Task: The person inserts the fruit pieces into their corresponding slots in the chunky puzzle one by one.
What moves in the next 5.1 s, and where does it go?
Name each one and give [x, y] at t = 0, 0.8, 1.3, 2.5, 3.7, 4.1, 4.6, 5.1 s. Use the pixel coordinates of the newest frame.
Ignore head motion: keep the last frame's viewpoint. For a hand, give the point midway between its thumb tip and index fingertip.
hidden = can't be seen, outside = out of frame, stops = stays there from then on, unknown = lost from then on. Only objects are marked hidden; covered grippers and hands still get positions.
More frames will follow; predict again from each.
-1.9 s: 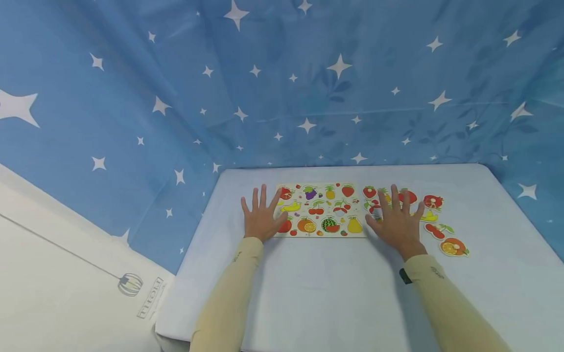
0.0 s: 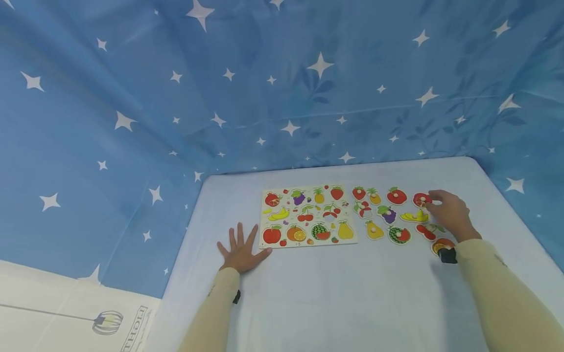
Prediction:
red pomegranate puzzle piece: [422, 199] [421, 200] hidden [332, 188] [271, 199] stops

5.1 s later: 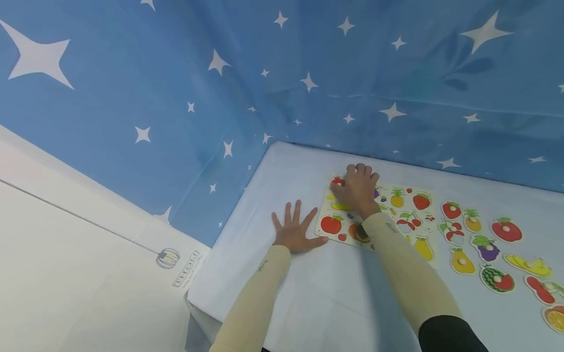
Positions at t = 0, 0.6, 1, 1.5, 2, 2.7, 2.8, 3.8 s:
right hand: [347, 178] [380, 168] [417, 177] [466, 186] [521, 204] [514, 236] [511, 238] [503, 243]

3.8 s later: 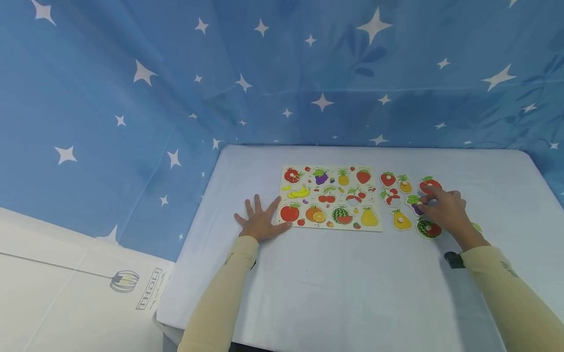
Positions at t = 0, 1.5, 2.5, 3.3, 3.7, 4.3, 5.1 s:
purple eggplant puzzle piece: [417, 205] [398, 192] [355, 189] [331, 179] [323, 177] stops
right hand: [428, 200] [407, 183] [363, 179] [338, 171] [331, 168] [326, 169] [326, 168]

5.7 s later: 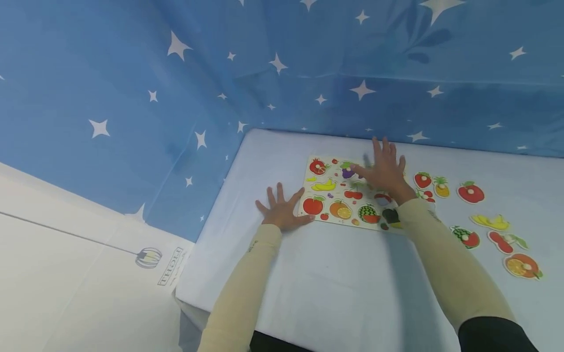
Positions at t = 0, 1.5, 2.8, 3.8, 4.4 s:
right hand: [368, 151] [442, 167] [467, 188] [451, 181] [452, 181]

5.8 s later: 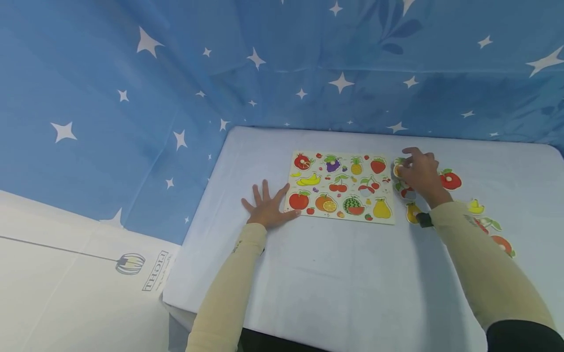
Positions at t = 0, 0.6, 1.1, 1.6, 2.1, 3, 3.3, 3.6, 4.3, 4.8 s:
yellow pineapple puzzle piece: [398, 168] [376, 165] [356, 166] stops
right hand: [408, 160] [384, 155] [366, 156] [360, 159] [359, 159] [377, 152] [389, 154] [398, 154] [413, 158] [414, 162]

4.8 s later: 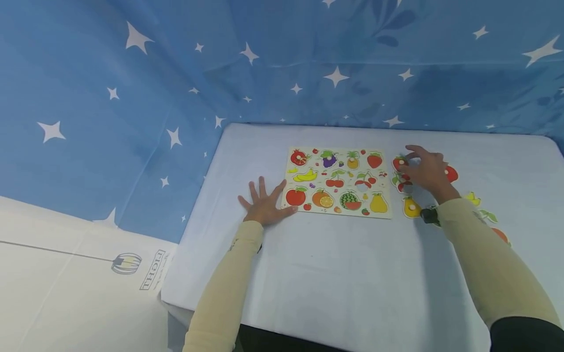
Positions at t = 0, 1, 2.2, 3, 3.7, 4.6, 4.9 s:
red strawberry puzzle piece: [400, 163] [400, 163] [379, 159] stops
right hand: [410, 156] [408, 157] [390, 146] [380, 151] [389, 144] [420, 148] [435, 151]

